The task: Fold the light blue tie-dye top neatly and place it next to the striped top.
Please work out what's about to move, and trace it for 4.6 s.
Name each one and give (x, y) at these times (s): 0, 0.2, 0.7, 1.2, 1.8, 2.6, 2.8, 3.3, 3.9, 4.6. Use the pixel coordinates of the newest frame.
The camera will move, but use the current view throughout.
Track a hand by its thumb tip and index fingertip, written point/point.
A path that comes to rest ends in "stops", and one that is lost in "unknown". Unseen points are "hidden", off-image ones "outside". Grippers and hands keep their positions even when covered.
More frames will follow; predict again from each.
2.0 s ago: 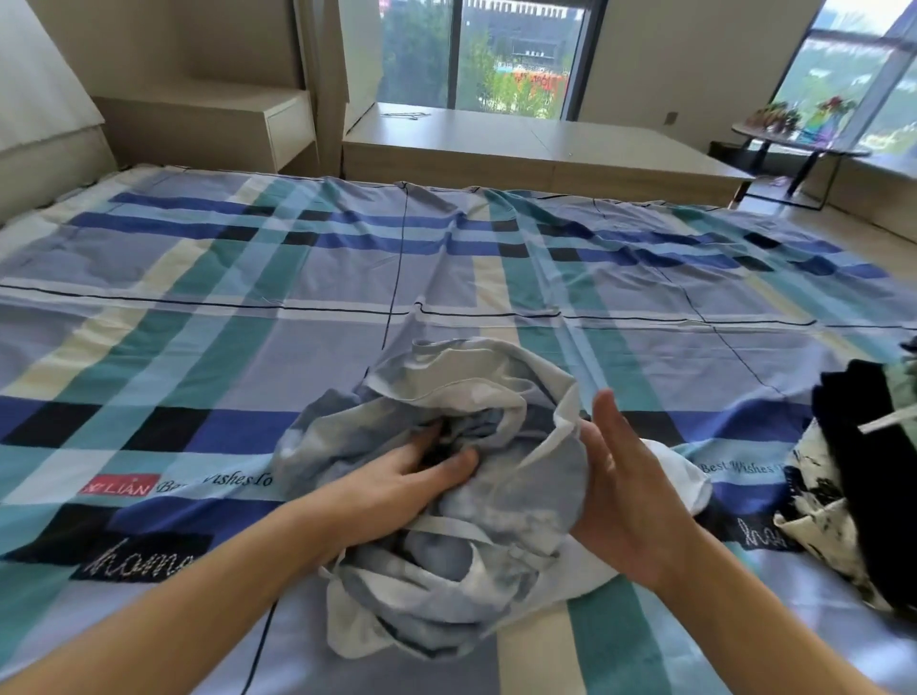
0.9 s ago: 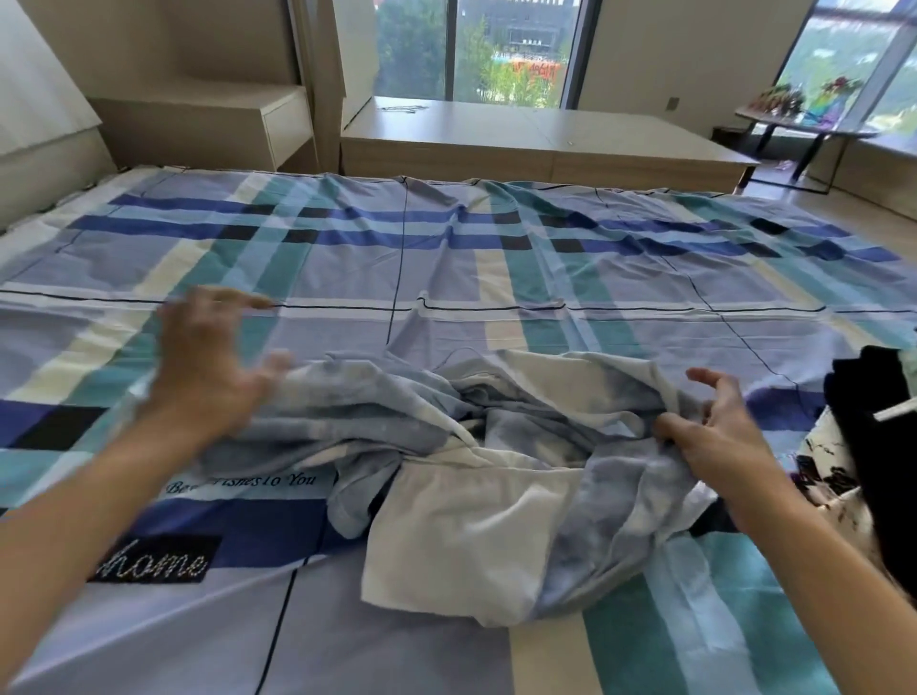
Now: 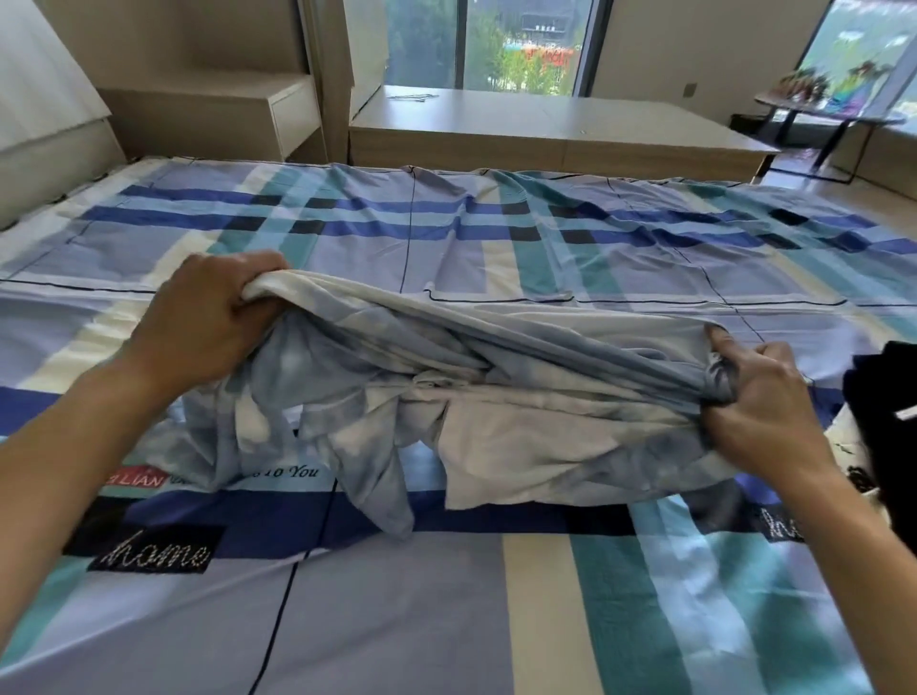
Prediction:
light blue tie-dye top: (451, 394) (444, 408) (414, 407) (437, 379) (441, 447) (368, 408) (345, 419) (442, 426) (429, 453) (420, 444)
left hand: (299, 289)/(294, 295) (265, 300)/(252, 306) (365, 432)/(406, 386) (116, 278)/(131, 283) (410, 511)/(438, 420) (581, 506)/(574, 467) (544, 426)/(536, 417) (474, 325)/(471, 312) (354, 348)/(344, 332) (397, 304)/(424, 316)
right hand: (714, 410)/(711, 325) (661, 416)/(690, 331) (497, 500)/(480, 415) (756, 381)/(745, 377) (642, 483)/(639, 462) (566, 480)/(563, 424) (600, 476)/(605, 438) (631, 406)/(654, 416) (633, 401)/(611, 406) (645, 443)/(645, 436)

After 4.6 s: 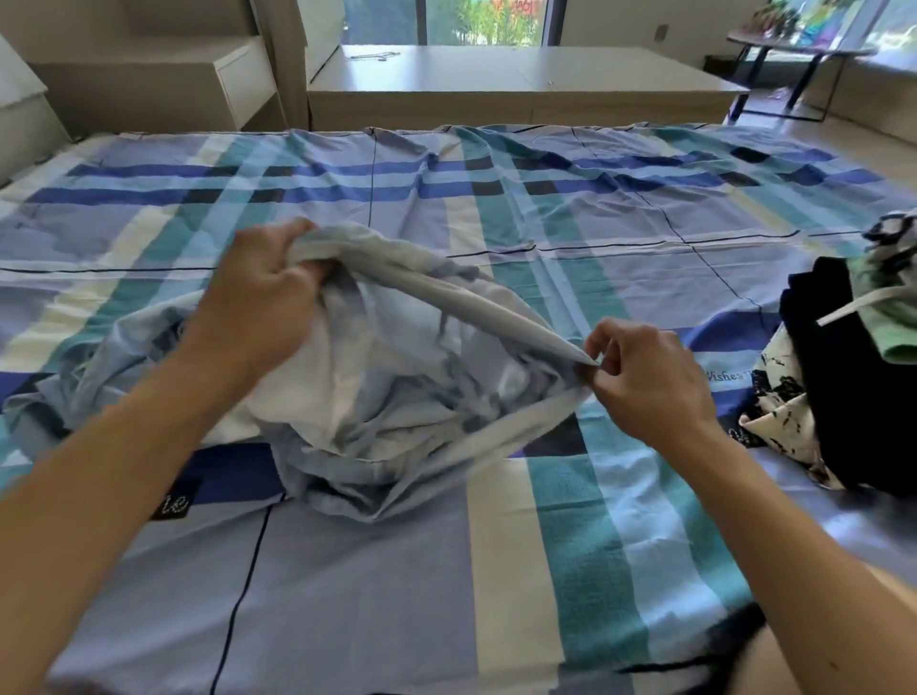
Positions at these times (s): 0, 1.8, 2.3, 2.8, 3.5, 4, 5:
light blue tie-dye top: (372, 380) hidden outside outside outside outside (359, 59)

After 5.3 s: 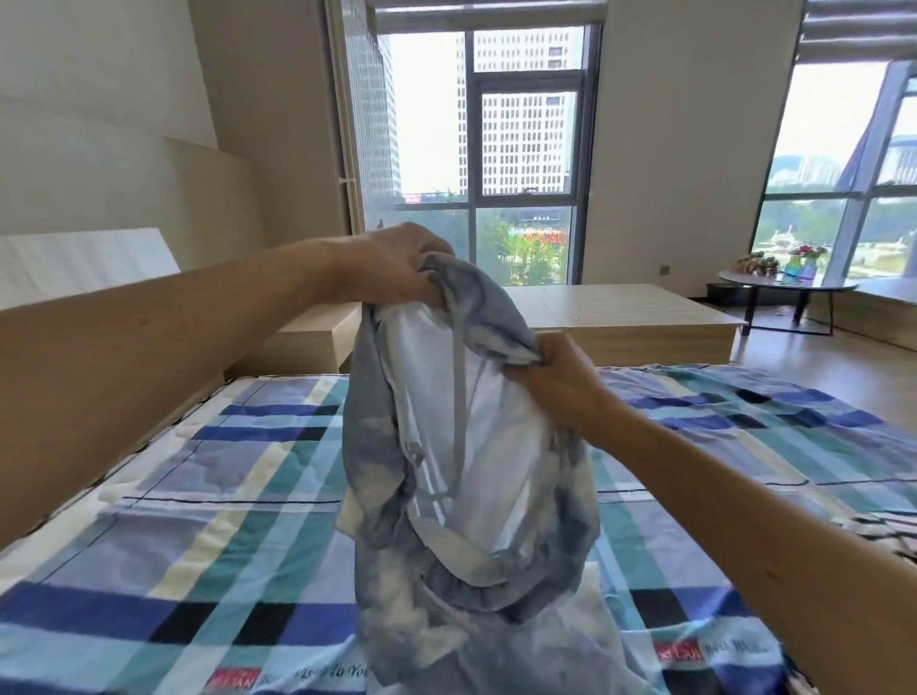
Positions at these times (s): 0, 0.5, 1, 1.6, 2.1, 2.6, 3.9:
light blue tie-dye top: (473, 523) (516, 491) (511, 503) (513, 486) (501, 481) (501, 516) (444, 75)
right hand: (503, 368)/(510, 378) (627, 320)/(636, 316) (652, 282)/(640, 291) (657, 334)/(658, 312) (670, 302)/(675, 311) (693, 305)/(652, 331) outside

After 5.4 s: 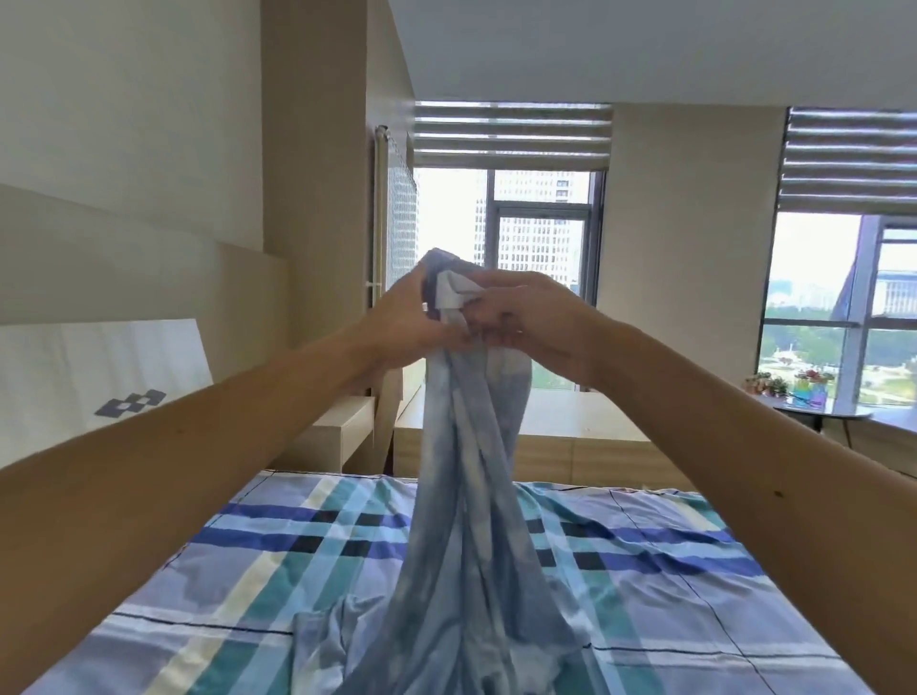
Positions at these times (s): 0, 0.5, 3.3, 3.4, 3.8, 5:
light blue tie-dye top: (461, 523) (426, 498) hidden hidden outside outside
left hand: (476, 344)/(477, 283) (426, 298)/(436, 322) unknown
right hand: (470, 316)/(443, 290) (469, 399)/(464, 357) unknown

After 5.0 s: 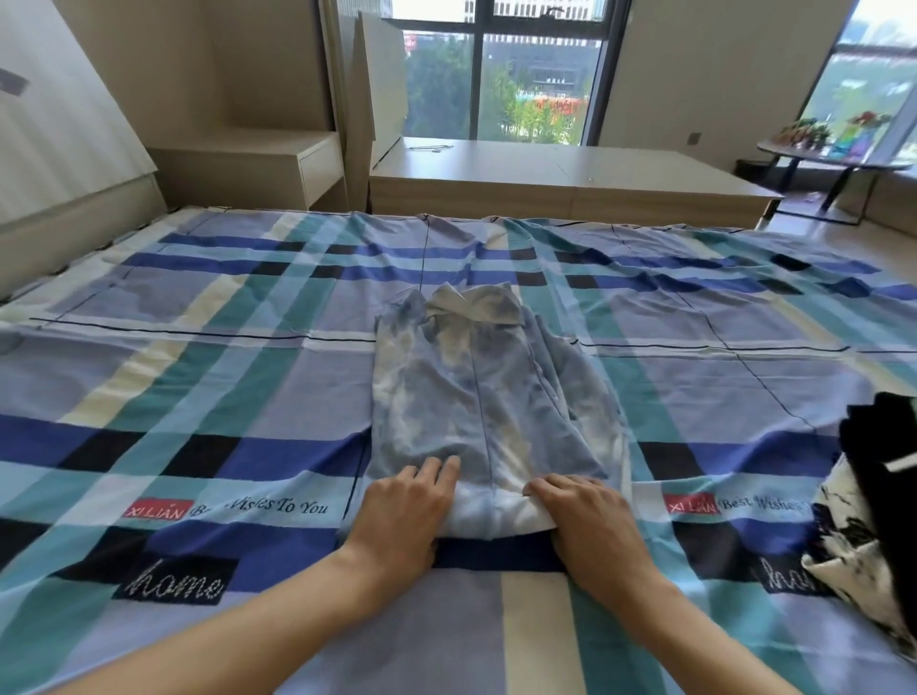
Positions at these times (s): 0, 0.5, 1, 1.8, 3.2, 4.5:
light blue tie-dye top: (487, 416) (490, 482) (512, 552) (490, 487) (384, 464) (384, 492)
left hand: (398, 581)/(435, 503) (410, 600)/(417, 604) (405, 519)/(417, 503) (478, 509)/(453, 439) (398, 386)/(410, 370) (376, 442)/(304, 424)
right hand: (574, 543)/(537, 518) (565, 624)/(569, 623) (579, 529)/(577, 511) (571, 473)/(619, 433) (275, 542)/(298, 483) (393, 447)/(437, 444)

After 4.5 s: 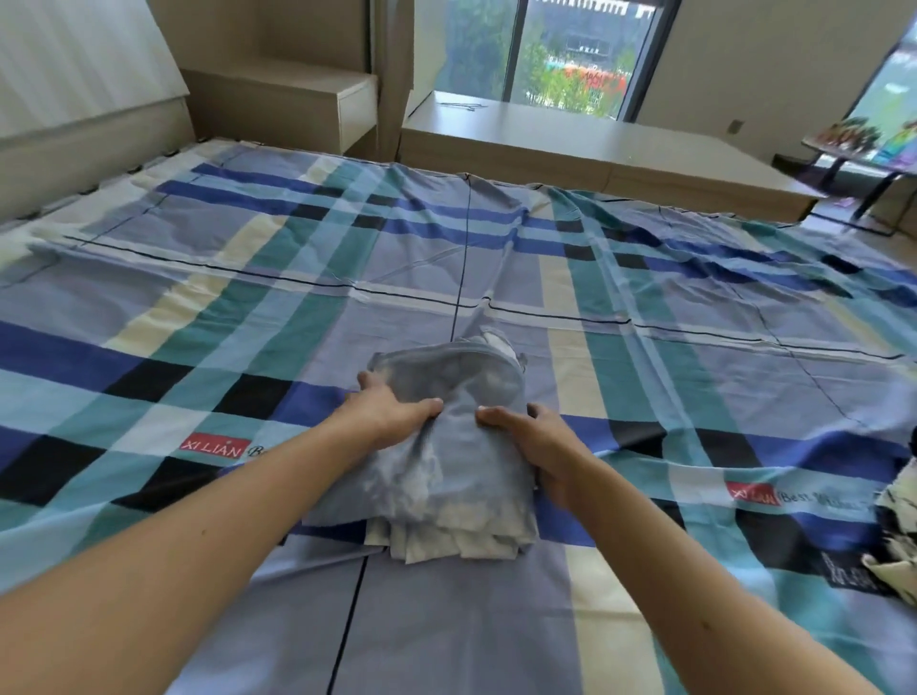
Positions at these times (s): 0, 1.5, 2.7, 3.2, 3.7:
light blue tie-dye top: (447, 451) outside outside outside outside
left hand: (440, 400)/(359, 375) outside outside outside outside
right hand: (470, 407)/(497, 409) outside outside outside outside

